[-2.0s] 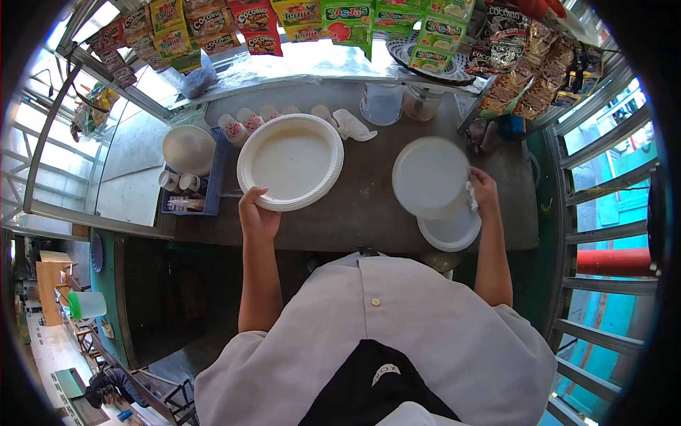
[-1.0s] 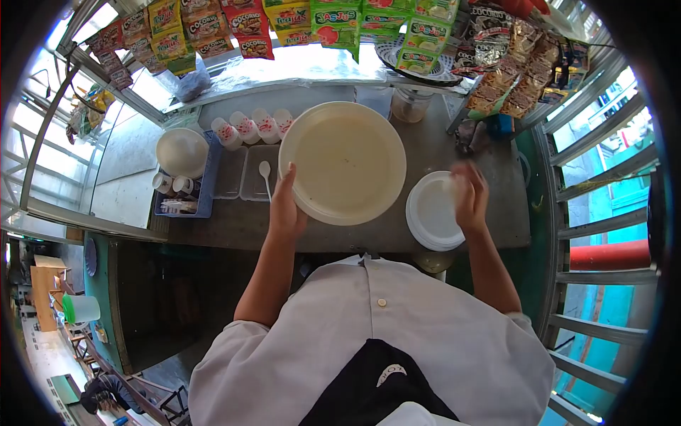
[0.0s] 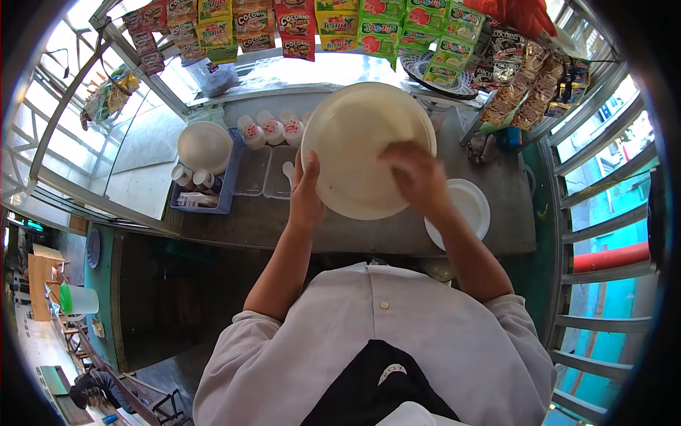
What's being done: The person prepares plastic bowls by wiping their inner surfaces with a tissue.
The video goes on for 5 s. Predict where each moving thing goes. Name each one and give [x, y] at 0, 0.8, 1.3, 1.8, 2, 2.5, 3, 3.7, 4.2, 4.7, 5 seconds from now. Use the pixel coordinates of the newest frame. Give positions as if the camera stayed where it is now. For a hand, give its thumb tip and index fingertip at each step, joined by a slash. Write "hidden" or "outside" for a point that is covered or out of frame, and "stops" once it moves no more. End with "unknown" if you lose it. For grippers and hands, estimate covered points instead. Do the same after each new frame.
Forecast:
stack of white plastic bowls: [368, 151] [310, 166] [287, 162] [288, 164] [272, 148] [287, 159] [259, 153] [262, 150] [245, 142] [248, 141] [260, 140]
white plastic bowl: [368, 151] [310, 166] [287, 162] [288, 164] [272, 148] [287, 159] [259, 153] [262, 150] [245, 142] [248, 141] [260, 140]
crumpled white tissue: [387, 160] [327, 128] [283, 148] [250, 158] [257, 188] [249, 171] [291, 111] [231, 165] [233, 192] [265, 162] [245, 169]
left hand: [309, 150]/[322, 135] [254, 168]/[272, 148] [233, 162]/[252, 143] [236, 160]/[255, 140] [222, 154]/[240, 133] [230, 155]/[249, 138] [213, 157]/[234, 137] [208, 157]/[229, 137] [189, 151]/[209, 130] [197, 147]/[219, 131] [202, 142]/[226, 127]
right hand: [396, 170]/[380, 160] [340, 151]/[317, 128] [298, 165]/[280, 145] [260, 175]/[247, 161] [261, 202]/[250, 194] [270, 178]/[244, 164] [290, 147]/[273, 121] [253, 188]/[228, 162] [253, 196]/[223, 170] [291, 179]/[260, 152] [272, 179]/[247, 155]

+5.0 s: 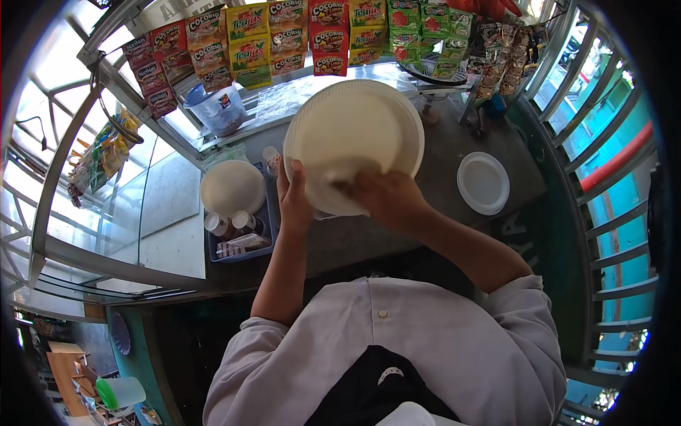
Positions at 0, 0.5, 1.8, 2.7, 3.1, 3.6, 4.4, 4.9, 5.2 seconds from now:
stack of white plastic bowls: [353, 147] [339, 140] [485, 117] [476, 101] [479, 89] [467, 106] [473, 114] stops
white plastic bowl: [353, 147] [339, 140] [486, 121] [476, 101] [479, 89] [467, 106] [473, 114] stops
crumpled white tissue: [339, 180] [381, 160] [464, 153] [471, 147] [470, 143] [468, 127] [471, 164] [467, 157] [481, 124]
left hand: [289, 160]/[302, 144] [285, 161]/[290, 146] [449, 145]/[453, 121] [449, 126]/[435, 108] [462, 123]/[441, 102] [456, 128]/[436, 109] [459, 129]/[440, 115] [456, 128]/[439, 118] [456, 130]/[434, 118]
right hand: [368, 183]/[342, 164] [393, 185]/[382, 159] [475, 161]/[469, 130] [475, 158]/[468, 140] [471, 148]/[467, 130] [470, 133]/[466, 117] [471, 163]/[464, 151] [470, 154]/[465, 135] [485, 131]/[481, 118]

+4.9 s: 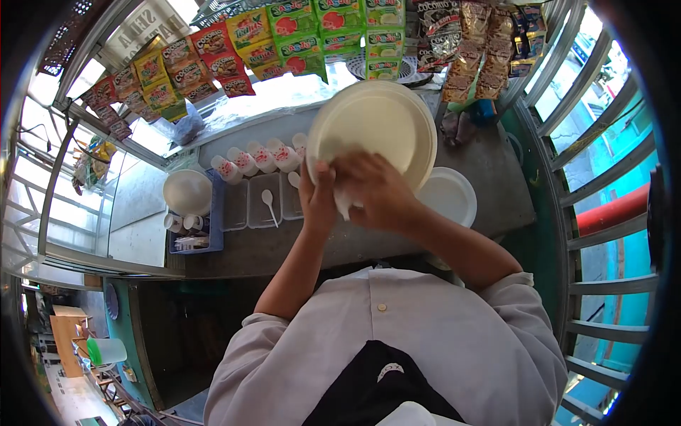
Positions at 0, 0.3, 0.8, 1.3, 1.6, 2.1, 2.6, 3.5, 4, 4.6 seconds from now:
stack of white plastic bowls: [371, 144] [358, 147] [377, 151] [347, 135] [366, 138] [347, 124] [365, 120] [341, 157] stops
white plastic bowl: [371, 144] [358, 147] [377, 151] [347, 135] [366, 138] [347, 124] [365, 120] [344, 154] stops
crumpled white tissue: [344, 198] [391, 148] [375, 118] [377, 118] [357, 130] [377, 138] [356, 162] [358, 166] stops
left hand: [324, 163]/[323, 145] [308, 170]/[309, 148] [314, 165]/[319, 144] [285, 164]/[293, 138] [325, 184]/[302, 151] [279, 162]/[291, 135] [300, 160]/[308, 135] [300, 159]/[317, 128] [304, 159]/[316, 130] [307, 163]/[313, 131]
right hand: [358, 191]/[338, 171] [398, 157]/[390, 139] [381, 147]/[374, 119] [369, 165]/[391, 111] [345, 205]/[346, 143] [385, 166]/[388, 124] [359, 194]/[359, 152] [342, 188]/[347, 172] stops

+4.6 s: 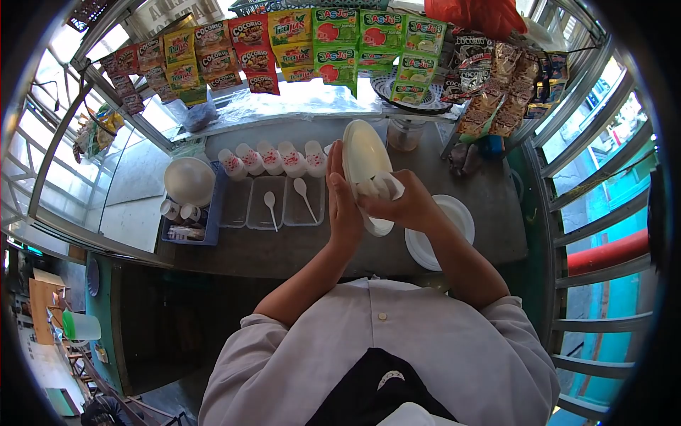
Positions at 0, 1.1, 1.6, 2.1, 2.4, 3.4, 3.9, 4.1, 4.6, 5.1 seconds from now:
stack of white plastic bowls: [367, 176] [363, 172] [359, 169] [353, 166] [391, 196] [380, 171] [376, 180] [392, 197] [354, 198] [366, 175]
white plastic bowl: [369, 174] [371, 169] [364, 167] [358, 164] [391, 197] [383, 171] [380, 180] [396, 196] [448, 185] [442, 217]
crumpled white tissue: [381, 187] [376, 189] [374, 191] [376, 196] [380, 184] [401, 183] [396, 183] [408, 178] [492, 201] [451, 252]
left hand: [331, 175]/[338, 143] [332, 185]/[338, 143] [335, 184]/[337, 142] [355, 176]/[333, 145] [361, 183]/[357, 162] [374, 191]/[373, 166] [375, 194]/[361, 161] [377, 200]/[377, 175] [318, 180]/[321, 167] [320, 182]/[328, 167]
right hand: [363, 205]/[367, 188] [364, 204]/[365, 195] [367, 206]/[366, 194] [366, 202]/[368, 194] [371, 196]/[373, 193] [386, 189]/[383, 191] [384, 189]/[386, 184] [399, 188]/[400, 184] [483, 201]/[486, 200] [456, 260]/[453, 250]

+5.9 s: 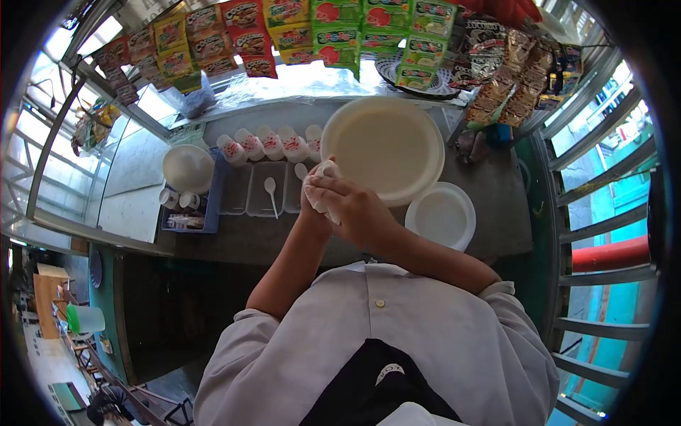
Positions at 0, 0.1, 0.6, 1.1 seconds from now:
stack of white plastic bowls: [383, 150] [365, 140] [368, 135] [393, 147]
crumpled white tissue: [321, 187] [315, 193] [403, 197] [422, 190]
left hand: [322, 167]/[344, 157] [316, 160]/[340, 155] [333, 158]/[353, 150] [362, 169]/[386, 157]
right hand: [330, 207]/[314, 188] [325, 213]/[306, 193] [409, 199]/[396, 190] [423, 192]/[411, 172]

